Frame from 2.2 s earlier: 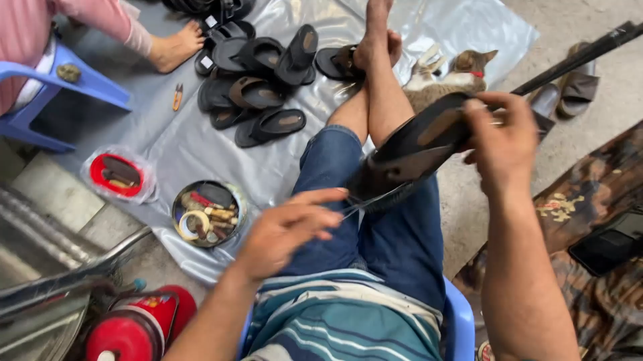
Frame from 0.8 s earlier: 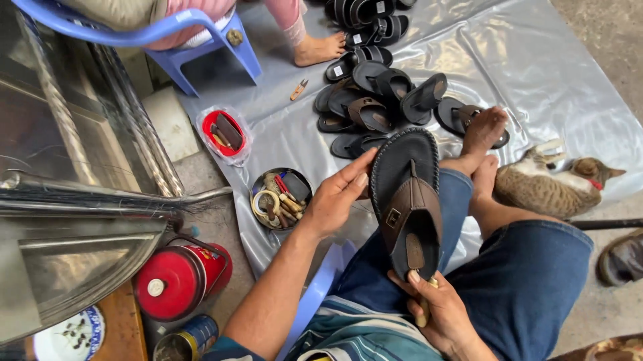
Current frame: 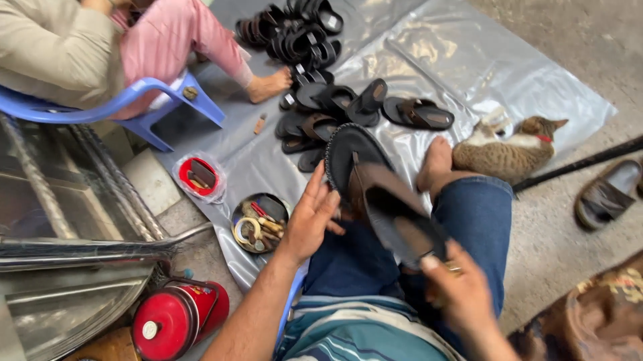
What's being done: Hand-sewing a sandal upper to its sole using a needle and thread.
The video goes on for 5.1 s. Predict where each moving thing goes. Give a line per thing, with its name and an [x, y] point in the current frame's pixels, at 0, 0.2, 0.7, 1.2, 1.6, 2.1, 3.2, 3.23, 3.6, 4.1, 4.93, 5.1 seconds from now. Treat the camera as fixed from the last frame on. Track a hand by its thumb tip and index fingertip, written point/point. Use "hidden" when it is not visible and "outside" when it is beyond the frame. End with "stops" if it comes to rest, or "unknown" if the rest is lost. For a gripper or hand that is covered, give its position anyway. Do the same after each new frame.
black thong sandal with brown strap: [382, 196] [473, 225] [423, 241] [418, 241] [413, 238] [420, 240] [429, 233] stops
wooden-handled stitching awl: [450, 273] [594, 260] [508, 212] [453, 182] [455, 182] [459, 183] [452, 247] stops
thin sewing thread: hidden hidden [409, 264] [373, 212] [368, 229] [363, 245] hidden hidden hidden hidden hidden hidden
left hand: [336, 195]/[320, 161] [401, 254]/[383, 208] [392, 287]/[403, 294] [288, 167]/[305, 175] [375, 102]/[390, 109] [280, 226]/[280, 232] [428, 256]/[423, 238] [428, 256]/[423, 238] [429, 260]/[423, 239] [442, 260]/[430, 240] [439, 257]/[427, 237] [437, 265]/[423, 242]
right hand: [427, 262]/[429, 246] [556, 246]/[552, 211] [448, 166]/[453, 172] [434, 172]/[435, 172] [424, 170]/[423, 171] [434, 172]/[433, 167] [467, 257]/[443, 243] [467, 257]/[443, 243] [467, 257]/[441, 242] [466, 263]/[449, 245] [452, 254]/[446, 248] [452, 256]/[446, 248]

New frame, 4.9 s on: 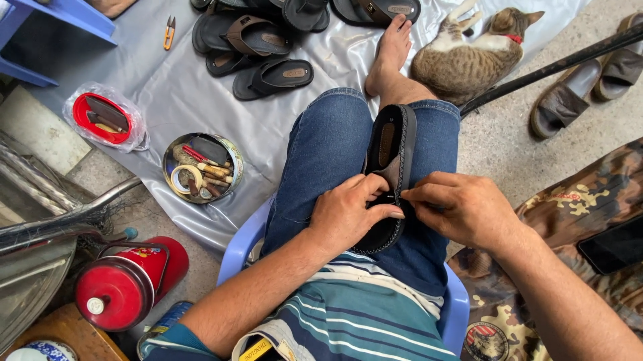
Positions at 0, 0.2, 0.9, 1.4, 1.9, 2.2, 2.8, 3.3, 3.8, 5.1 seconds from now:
wooden-handled stitching awl: [412, 198] [412, 201] [415, 199] [414, 200] [414, 203] [455, 194] [444, 217] [492, 191] [435, 200] [438, 209]
thin sewing thread: hidden hidden hidden [380, 208] [388, 205] [421, 197] [384, 207] [372, 203] [393, 203] [396, 202]
left hand: [397, 213]/[385, 189] [396, 224]/[380, 199] [383, 239]/[378, 239] [376, 204]/[376, 195] [377, 214]/[369, 198] [386, 194]/[375, 193] [372, 226]/[376, 201] [355, 207]/[363, 198] [359, 227]/[362, 227] [378, 205]/[381, 185]
right hand: [412, 207]/[406, 201] [412, 211]/[406, 202] [415, 209]/[408, 202] [415, 209]/[408, 203] [416, 216]/[405, 203] [482, 215]/[447, 186] [412, 221]/[408, 223] [507, 142]/[518, 147] [409, 194]/[411, 188] [410, 205]/[406, 202]

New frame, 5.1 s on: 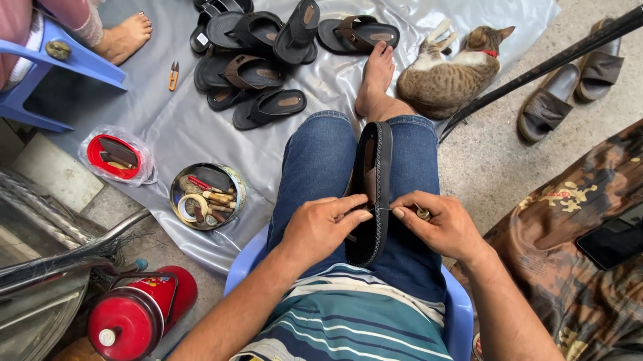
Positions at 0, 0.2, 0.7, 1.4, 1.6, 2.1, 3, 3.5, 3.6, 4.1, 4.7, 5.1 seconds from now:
wooden-handled stitching awl: [422, 213] [420, 212] [416, 183] [397, 202] [394, 202] [396, 200] [396, 198] [399, 201] [399, 200] [400, 201] [396, 201] [417, 201]
thin sewing thread: [382, 210] [382, 207] [326, 209] [366, 211] hidden hidden hidden hidden hidden hidden [372, 203] [392, 205]
left hand: [365, 214]/[367, 195] [363, 208]/[370, 194] [261, 203]/[277, 190] [357, 226]/[358, 216] [370, 222]/[364, 200] [376, 221]/[366, 201] [388, 217]/[369, 199] [375, 224]/[377, 215] [370, 221]/[373, 217] [370, 211]/[375, 210] [370, 212]/[362, 199] [370, 204]/[359, 199]
right hand: [395, 211]/[392, 208] [393, 210]/[392, 208] [418, 190]/[408, 174] [409, 214]/[384, 201] [408, 213]/[381, 200] [410, 212]/[384, 198] [396, 205]/[394, 200] [397, 209]/[392, 200] [397, 209]/[393, 201] [398, 210]/[393, 203] [394, 208]/[387, 201] [448, 223]/[411, 198]

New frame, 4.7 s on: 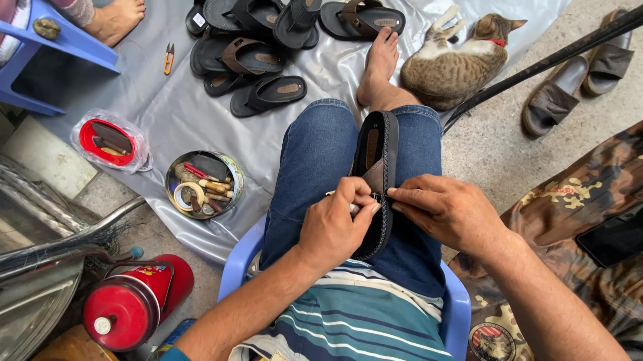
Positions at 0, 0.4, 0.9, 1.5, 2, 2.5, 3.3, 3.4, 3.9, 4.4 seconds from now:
wooden-handled stitching awl: [400, 196] [422, 196] [430, 204] [448, 176] [426, 199] [437, 191] [443, 205] [459, 213] [437, 176] [404, 197]
thin sewing thread: [375, 198] [396, 199] [388, 203] [398, 182] [385, 199] [398, 195] [392, 199] [390, 200] [342, 219] [330, 212]
left hand: [372, 206]/[365, 193] [373, 199]/[362, 193] [373, 226]/[372, 199] [354, 196]/[358, 193] [359, 230]/[354, 240] [346, 282]/[359, 291] [358, 215]/[366, 193] [338, 213]/[348, 210] [302, 232]/[307, 246] [291, 200]/[295, 185]
right hand: [398, 203]/[391, 195] [453, 220]/[415, 192] [400, 214]/[401, 210] [423, 169]/[426, 170] [400, 198]/[402, 190] [406, 192]/[408, 198] [412, 204]/[407, 198] [424, 211]/[419, 206] [428, 188]/[414, 161] [410, 208]/[394, 195]

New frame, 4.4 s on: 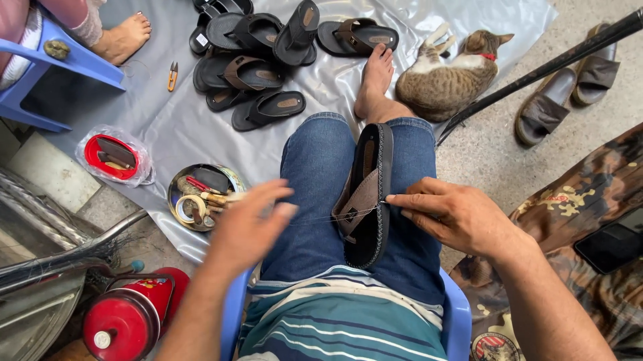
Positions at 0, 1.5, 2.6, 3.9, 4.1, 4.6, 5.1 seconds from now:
wooden-handled stitching awl: [398, 203] [398, 201] [401, 200] [434, 206] stops
thin sewing thread: [327, 219] hidden hidden [385, 241] [382, 234] [350, 255] [327, 175]
left hand: [289, 208]/[293, 194] [381, 230]/[383, 215] [367, 239]/[351, 201] [369, 256]/[370, 255] [341, 215]/[352, 208] [375, 216]/[357, 234] [264, 153]/[262, 152]
right hand: [403, 213]/[388, 202] [400, 206]/[388, 202] [398, 207]/[393, 201] [398, 240]/[392, 222] [383, 249]/[381, 223] [371, 267]/[365, 224] [425, 243]/[418, 226]

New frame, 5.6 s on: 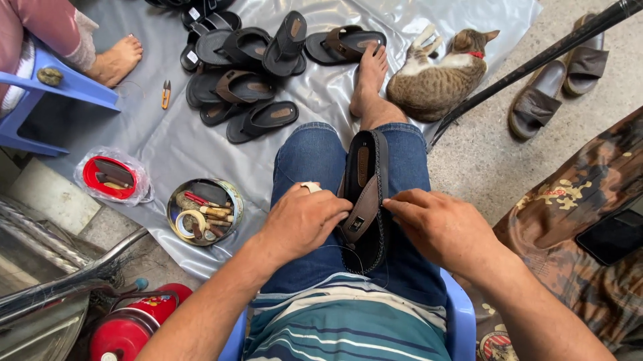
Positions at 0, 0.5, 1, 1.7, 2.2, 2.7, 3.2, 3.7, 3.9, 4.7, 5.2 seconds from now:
wooden-handled stitching awl: [402, 207] [397, 206] [396, 205] [395, 206] [426, 200] [418, 220] [393, 226] [371, 226] [397, 204] [406, 204] [418, 206]
thin sewing thread: [352, 259] [345, 249] [348, 253] [346, 256] [392, 202] [385, 217] [374, 225] [378, 259] [370, 224] [372, 201] [367, 202]
left hand: [345, 214]/[348, 209] [342, 194]/[349, 193] [348, 208]/[348, 186] [349, 214]/[353, 198] [351, 196]/[354, 191] [373, 218]/[362, 184] [366, 212]/[361, 185] [362, 205]/[360, 185] [358, 201]/[359, 181] [334, 218]/[343, 204] [265, 190]/[279, 207]
right hand: [398, 220]/[388, 208] [395, 217]/[380, 206] [391, 217]/[381, 204] [392, 217]/[378, 203] [442, 226]/[419, 196] [389, 218]/[390, 218] [387, 228]/[371, 226] [373, 229]/[377, 227] [373, 216]/[371, 217] [384, 200]/[385, 194] [395, 198]/[395, 196]

